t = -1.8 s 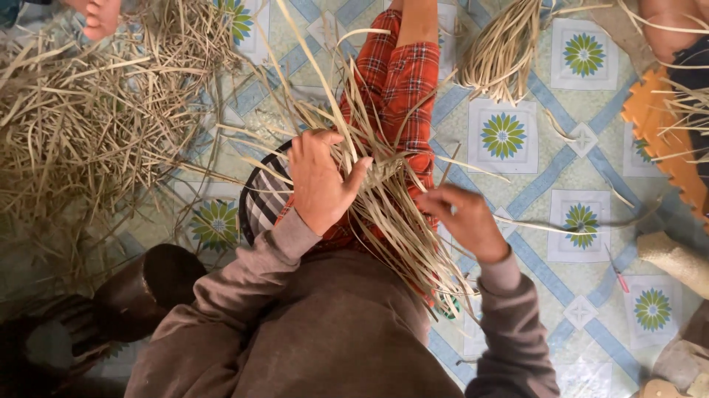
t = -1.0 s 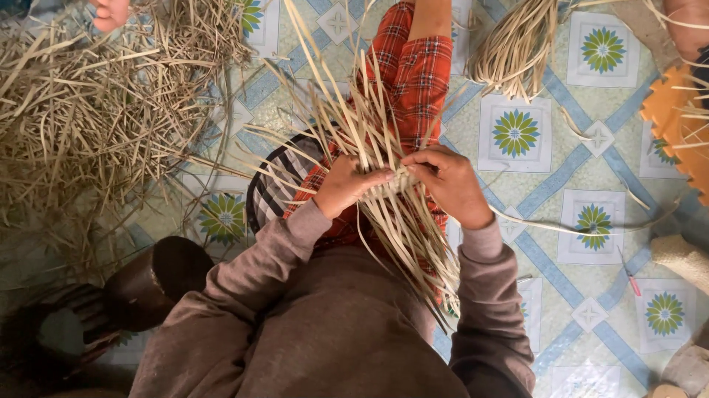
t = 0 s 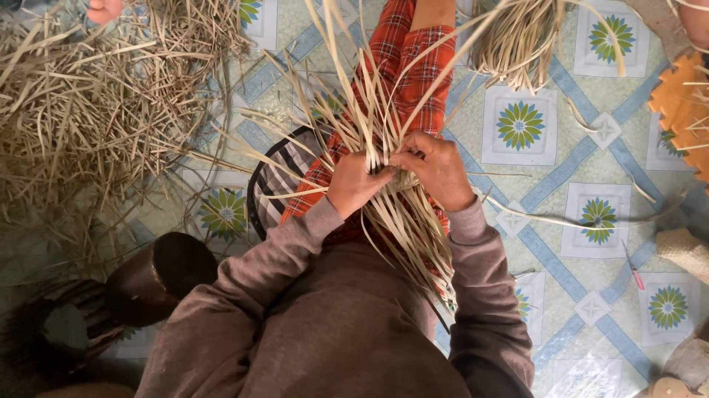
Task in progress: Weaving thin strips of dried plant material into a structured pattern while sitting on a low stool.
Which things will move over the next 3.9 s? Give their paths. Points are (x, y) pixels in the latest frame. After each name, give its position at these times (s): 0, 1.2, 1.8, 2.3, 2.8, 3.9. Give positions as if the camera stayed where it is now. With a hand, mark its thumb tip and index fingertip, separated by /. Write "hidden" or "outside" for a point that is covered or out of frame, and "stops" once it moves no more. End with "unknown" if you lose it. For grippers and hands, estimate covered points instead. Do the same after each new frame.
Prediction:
left hand: (394, 167)/(384, 176) (397, 171)/(372, 185) (400, 181)/(374, 188) (397, 179)/(369, 188) (396, 178)/(371, 191) (403, 167)/(368, 181)
right hand: (390, 159)/(400, 155) (405, 196)/(410, 197) (414, 140)/(409, 129) (405, 165)/(407, 168) (399, 153)/(400, 158) (409, 197)/(408, 195)

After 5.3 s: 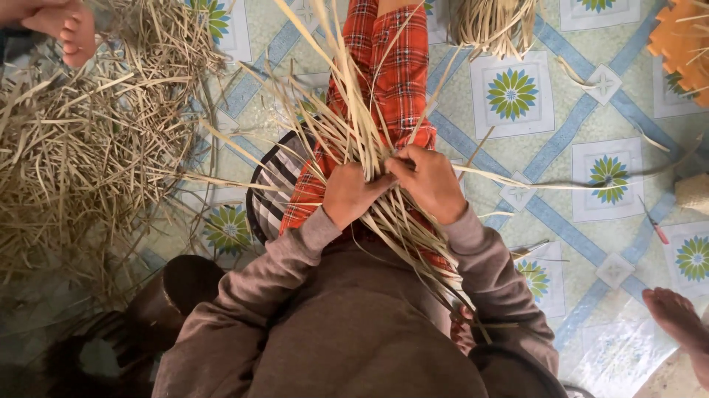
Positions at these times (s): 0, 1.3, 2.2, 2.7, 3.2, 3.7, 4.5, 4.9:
left hand: (395, 175)/(364, 192) (388, 162)/(357, 184) (393, 170)/(367, 192) (387, 172)/(370, 193) (384, 175)/(364, 193) (383, 171)/(365, 192) (370, 174)/(341, 201) (383, 175)/(359, 197)
right hand: (390, 160)/(391, 165) (400, 190)/(392, 189) (403, 187)/(401, 187) (386, 162)/(384, 171) (393, 167)/(393, 165) (388, 206)/(383, 198) (547, 268)/(552, 279) (399, 250)/(415, 151)

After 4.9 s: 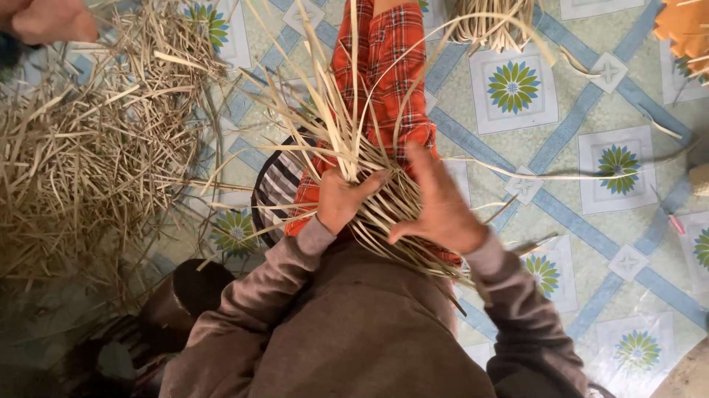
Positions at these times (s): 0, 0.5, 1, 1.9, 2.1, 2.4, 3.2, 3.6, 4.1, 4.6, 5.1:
partly woven bundle of dried strips: (374, 180) (365, 181) (359, 171) (364, 171) (370, 160) (377, 155) (366, 153) (379, 157) (374, 158) stops
left hand: (380, 172)/(357, 195) (341, 111)/(338, 119) (276, 141)/(302, 150) (327, 171)/(337, 164) (339, 254)/(343, 230) outside outside/(447, 385) (362, 211)/(365, 225) (362, 176)/(335, 171) (346, 170)/(328, 169) (354, 176)/(329, 171)
right hand: (396, 245)/(408, 146) (375, 206)/(373, 177) (368, 207)/(376, 165) (368, 202)/(383, 163) (368, 200)/(386, 158) (370, 188)/(399, 146) (363, 188)/(391, 143) (375, 178)/(404, 142) (374, 180)/(401, 146) stops

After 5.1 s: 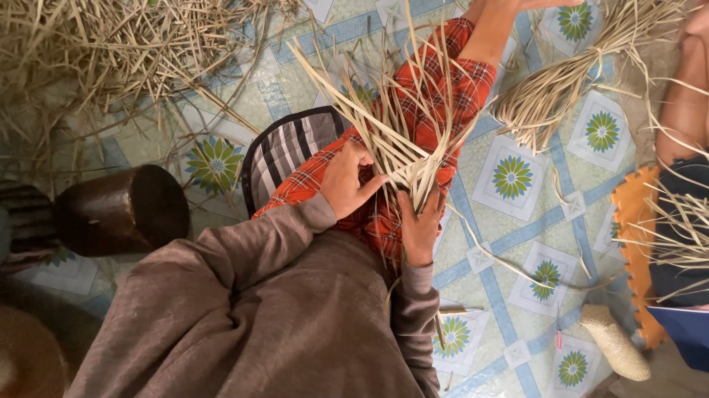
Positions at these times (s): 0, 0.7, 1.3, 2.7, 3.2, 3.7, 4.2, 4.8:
partly woven bundle of dried strips: (411, 172) (410, 168) (411, 165) (404, 165) (401, 169) (362, 160) (362, 160) (368, 165)
left hand: (387, 177)/(368, 160) (389, 170)/(378, 157) (398, 165)/(382, 151) (384, 161)/(391, 156) (399, 174)/(387, 162) (331, 152)/(330, 133) (339, 174)/(309, 182) (368, 135)/(359, 135)
right hand: (401, 191)/(435, 176) (394, 191)/(432, 173) (392, 194)/(429, 173) (380, 197)/(418, 172) (367, 208)/(409, 179) (354, 232)/(403, 188) (377, 221)/(386, 193) (375, 222)/(386, 193)

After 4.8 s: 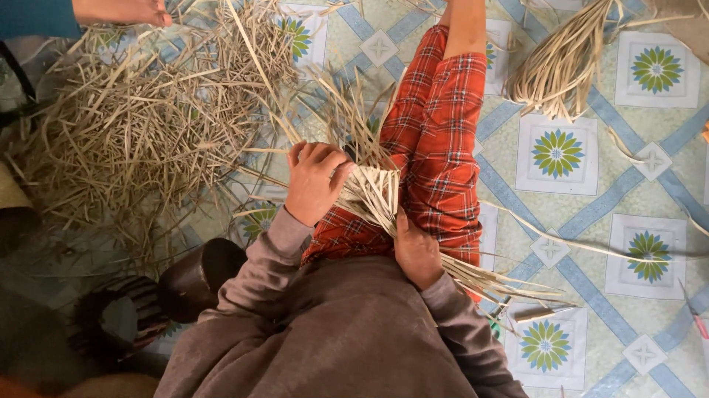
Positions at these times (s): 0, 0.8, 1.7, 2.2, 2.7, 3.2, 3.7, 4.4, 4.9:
partly woven bundle of dried strips: (370, 188) (377, 175) (379, 166) (383, 162) (388, 166) (407, 178) (393, 186) (400, 177) (399, 177)
left hand: (353, 163)/(347, 166) (321, 174)/(330, 178) (360, 164)/(352, 178) (367, 159)/(359, 157) (356, 146)/(367, 148) (387, 240)/(397, 236) (376, 172)/(379, 186) (387, 185)/(370, 186) (397, 173)/(373, 159)
right hand: (401, 237)/(400, 208) (390, 228)/(399, 212) (390, 222)/(399, 226) (388, 223)/(399, 219) (395, 228)/(408, 249) (407, 233)/(412, 252) (398, 235)/(403, 262) (396, 242)/(390, 241) (390, 242)/(394, 252)

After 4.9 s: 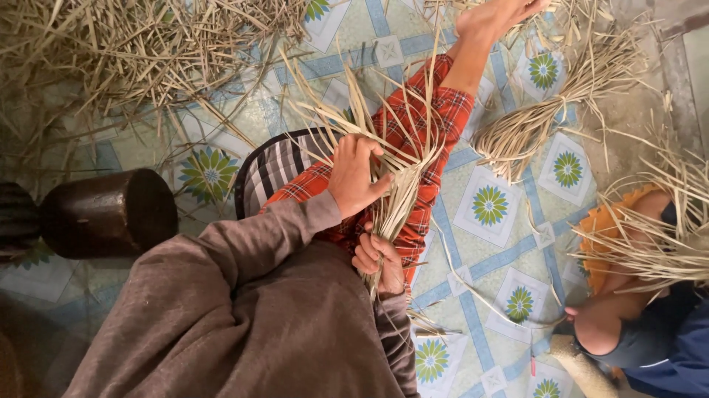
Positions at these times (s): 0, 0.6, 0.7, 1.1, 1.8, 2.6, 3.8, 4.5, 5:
partly woven bundle of dried strips: (399, 179) (399, 173) (399, 173) (398, 174) (398, 170) (404, 185) (436, 189) stops
long single dried strip: (481, 296) (481, 296) (481, 296) (481, 296) (481, 296) (481, 296) (446, 233) (360, 150) (352, 139)
left hand: (391, 175)/(378, 153) (395, 165)/(384, 144) (394, 165)/(384, 143) (388, 163)/(381, 135) (381, 154)/(383, 158) (384, 169)/(385, 161) (442, 215)/(443, 207) (288, 80)/(287, 78) (190, 21)/(209, 14)
right hand: (373, 237)/(375, 248) (367, 237)/(371, 251) (367, 238)/(371, 252) (368, 236)/(362, 238) (355, 232)/(357, 252) (403, 316)/(430, 272) (460, 228)/(446, 224) (489, 238)/(482, 243) (521, 259)/(509, 257)

